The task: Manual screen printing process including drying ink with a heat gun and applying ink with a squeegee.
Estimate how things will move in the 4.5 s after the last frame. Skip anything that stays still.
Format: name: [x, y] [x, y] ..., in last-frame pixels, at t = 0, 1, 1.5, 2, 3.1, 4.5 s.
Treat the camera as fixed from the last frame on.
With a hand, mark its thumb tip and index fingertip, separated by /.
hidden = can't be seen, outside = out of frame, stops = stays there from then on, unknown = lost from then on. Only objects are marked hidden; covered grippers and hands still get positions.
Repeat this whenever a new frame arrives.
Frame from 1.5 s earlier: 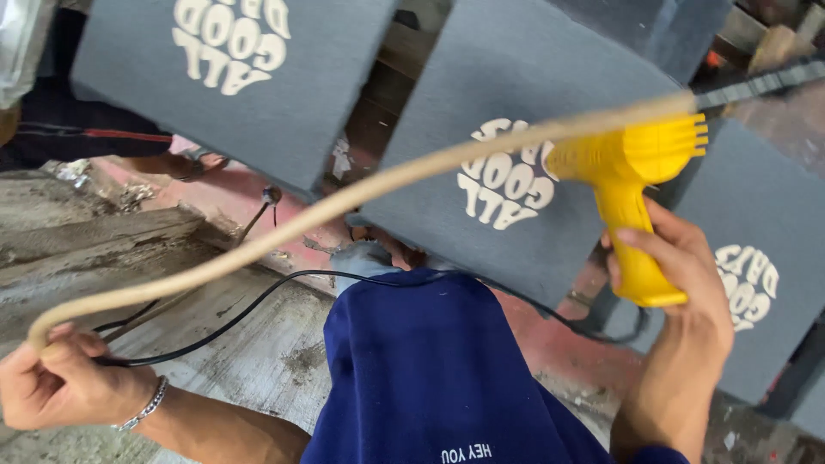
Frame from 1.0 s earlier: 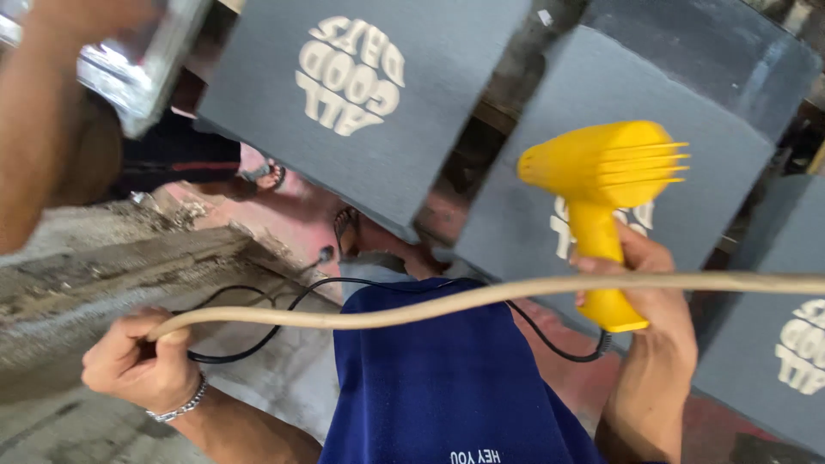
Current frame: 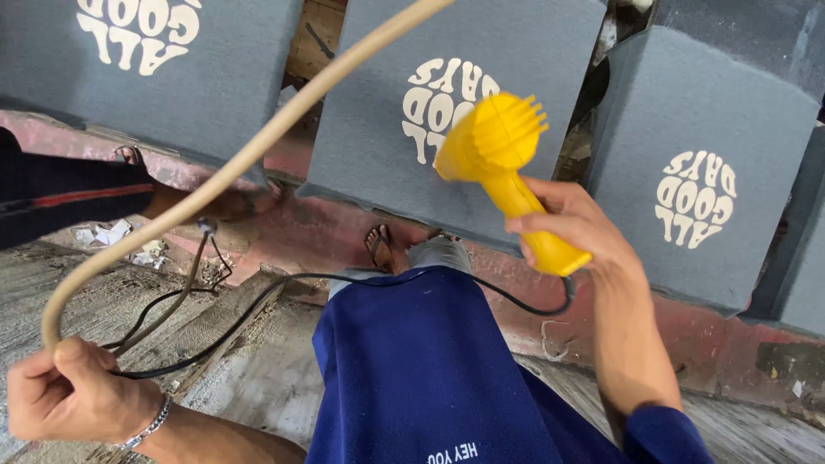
yellow heat gun: [500, 168] [475, 86] [512, 111] [562, 117] [553, 55] [142, 19]
beige power cable: [232, 168] [291, 186] [265, 155] [263, 151] [259, 110] [163, 137]
left hand: [59, 341]/[80, 359] [25, 362]/[49, 371] [19, 346]/[34, 355] [17, 328]/[33, 338] [9, 283]/[27, 297] outside
right hand: [511, 227]/[495, 205] [474, 149]/[468, 130] [513, 175]/[508, 160] [560, 180]/[553, 144] [556, 118]/[537, 81] [161, 88]/[169, 53]

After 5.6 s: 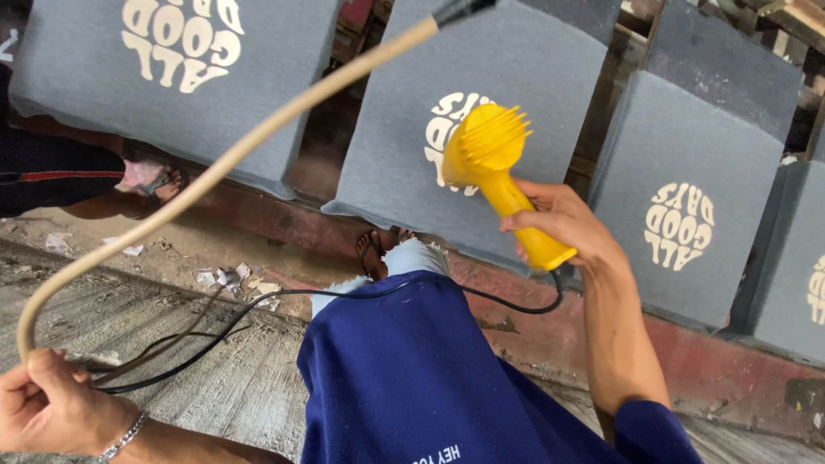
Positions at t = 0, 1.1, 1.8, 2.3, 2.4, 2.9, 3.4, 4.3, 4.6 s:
yellow heat gun: [494, 174] [537, 166] [567, 107] [496, 81] [521, 76] [571, 80] [249, 64] [91, 13] [54, 16]
beige power cable: [213, 174] [148, 134] [184, 131] [160, 131] [166, 124] [273, 53] [240, 224] [46, 124] outside
left hand: [33, 353]/[53, 361] [2, 322]/[20, 342] [13, 310]/[34, 324] [7, 321]/[31, 337] [6, 307]/[32, 320] [25, 231]/[37, 249] outside outside outside
right hand: [504, 223]/[486, 193] [549, 217]/[533, 190] [564, 160]/[553, 132] [517, 132]/[491, 99] [536, 131]/[516, 95] [570, 138]/[561, 117] [269, 123]/[271, 109] [102, 84]/[119, 67] [63, 80]/[84, 62]

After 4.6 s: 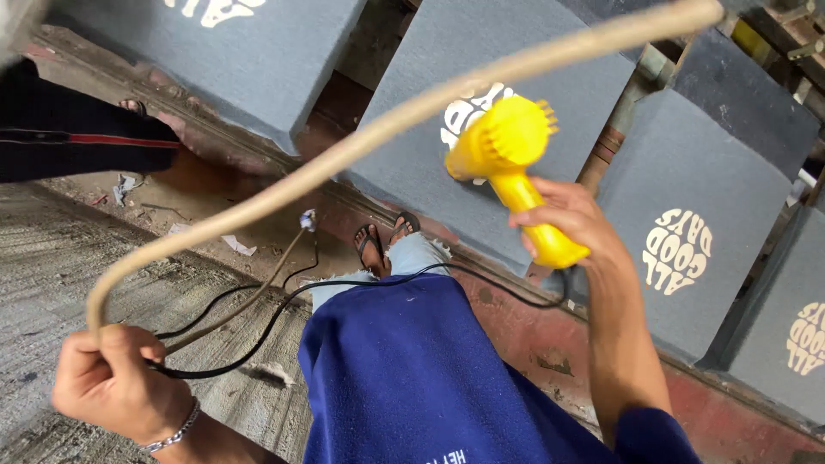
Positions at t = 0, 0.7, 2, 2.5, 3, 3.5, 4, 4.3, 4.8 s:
yellow heat gun: [507, 165] [535, 132] [601, 126] [533, 74] [591, 101] [381, 17] outside outside outside
beige power cable: [355, 148] [197, 147] [184, 71] [227, 88] [284, 53] [302, 139] [166, 198] [107, 176] [76, 197]
left hand: [109, 322]/[136, 351] [21, 348]/[47, 373] [11, 262]/[38, 294] [33, 264]/[58, 290] [27, 209]/[47, 229] outside outside outside outside
right hand: [516, 221]/[503, 195] [536, 177]/[531, 171] [594, 180]/[581, 151] [538, 130]/[524, 108] [588, 150]/[582, 116] [390, 81]/[388, 71] [222, 41]/[228, 13] [174, 5]/outside outside

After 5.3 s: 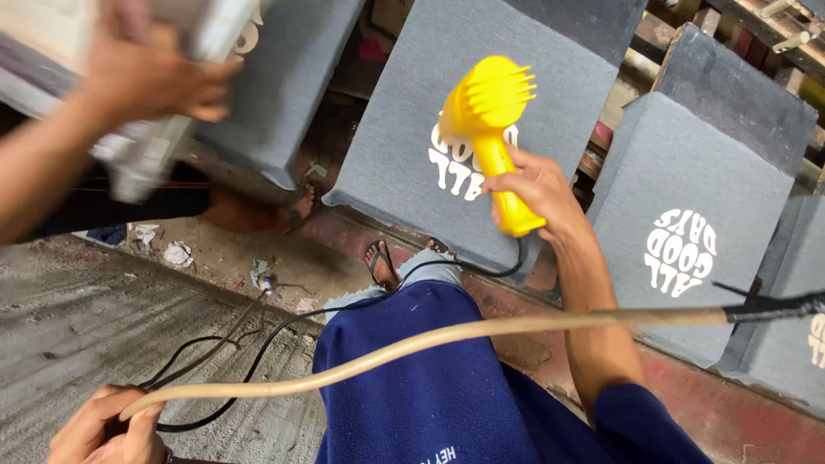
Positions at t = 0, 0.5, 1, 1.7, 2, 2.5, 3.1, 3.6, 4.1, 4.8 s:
yellow heat gun: [489, 129] [508, 147] [548, 140] [499, 102] [537, 96] [517, 91] [218, 22] outside [123, 5] outside
beige power cable: [419, 343] [394, 309] [390, 291] [363, 287] [368, 278] [441, 276] [203, 269] [137, 197] [124, 199] [133, 195]
left hand: [155, 393]/[152, 398] [132, 373]/[132, 381] [139, 344]/[142, 353] [102, 338]/[114, 350] [87, 318]/[102, 323] [124, 282]/[130, 298] outside outside outside outside
right hand: [489, 191]/[483, 179] [515, 197]/[500, 166] [540, 197]/[535, 185] [510, 156]/[494, 124] [539, 152]/[526, 120] [521, 145]/[510, 111] [219, 77]/[228, 44] [168, 59]/[186, 28] [124, 55]/[139, 26] outside

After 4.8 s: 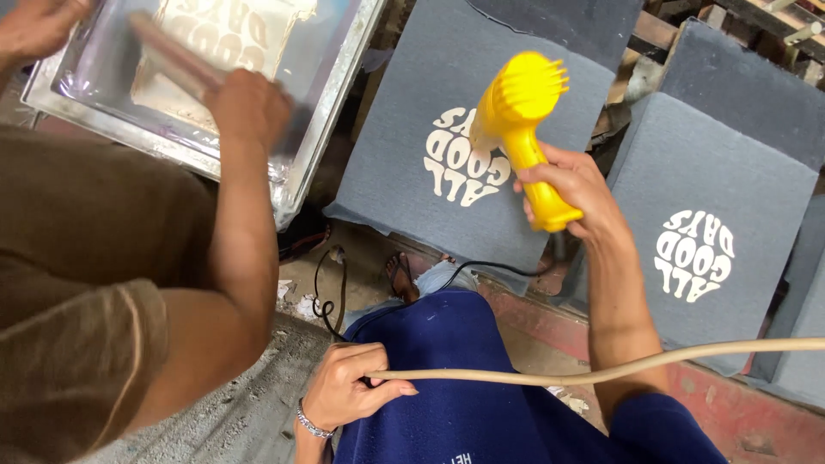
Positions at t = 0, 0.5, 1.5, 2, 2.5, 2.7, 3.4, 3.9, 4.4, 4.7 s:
yellow heat gun: [521, 126] [554, 185] [556, 106] [268, 86] [173, 47] [174, 52] outside outside outside outside
beige power cable: [586, 378] [580, 375] [438, 318] [213, 286] [114, 259] [96, 259] [33, 263] [88, 251] [99, 257] [97, 256]
left hand: [417, 387]/[367, 386] [389, 377]/[337, 376] [271, 281]/[223, 315] [93, 236]/[27, 260] outside outside outside outside [2, 236]/outside [1, 233]/outside
right hand: [519, 180]/[508, 166] [564, 228]/[549, 190] [561, 155]/[550, 130] [280, 129]/[280, 102] [168, 99]/[185, 74] [165, 100]/[186, 68] [98, 24]/outside [135, 42]/[158, 22] [182, 52]/[203, 33] [196, 43]/[223, 24]

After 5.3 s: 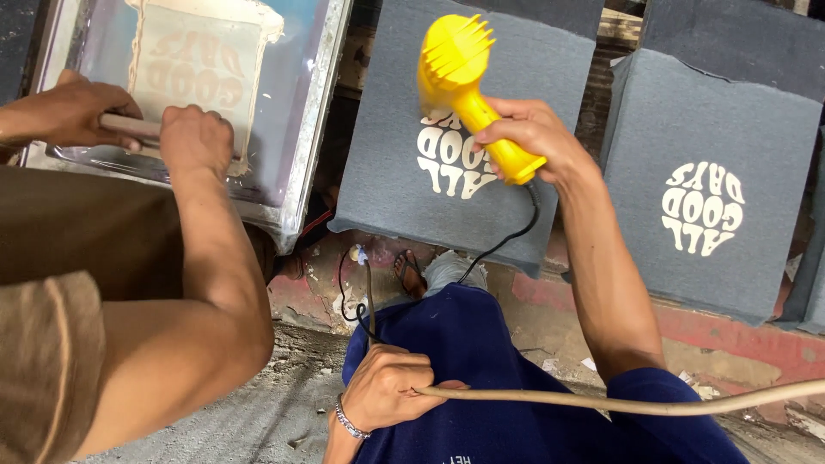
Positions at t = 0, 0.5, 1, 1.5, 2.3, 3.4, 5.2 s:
yellow heat gun: [464, 90] [552, 121] [473, 179] [422, 124] [145, 81] [110, 24] outside
beige power cable: [619, 406] [616, 393] [585, 371] [361, 347] [9, 285] [13, 226] outside
left hand: [466, 388]/[399, 395] [465, 382]/[401, 386] [426, 351]/[365, 368] [284, 294]/[227, 336] outside outside outside
right hand: [480, 140]/[465, 105] [555, 169]/[544, 144] [503, 211]/[478, 175] [448, 175]/[429, 145] [144, 139]/[165, 105] [103, 82]/[127, 69] [28, 36]/[58, 34]

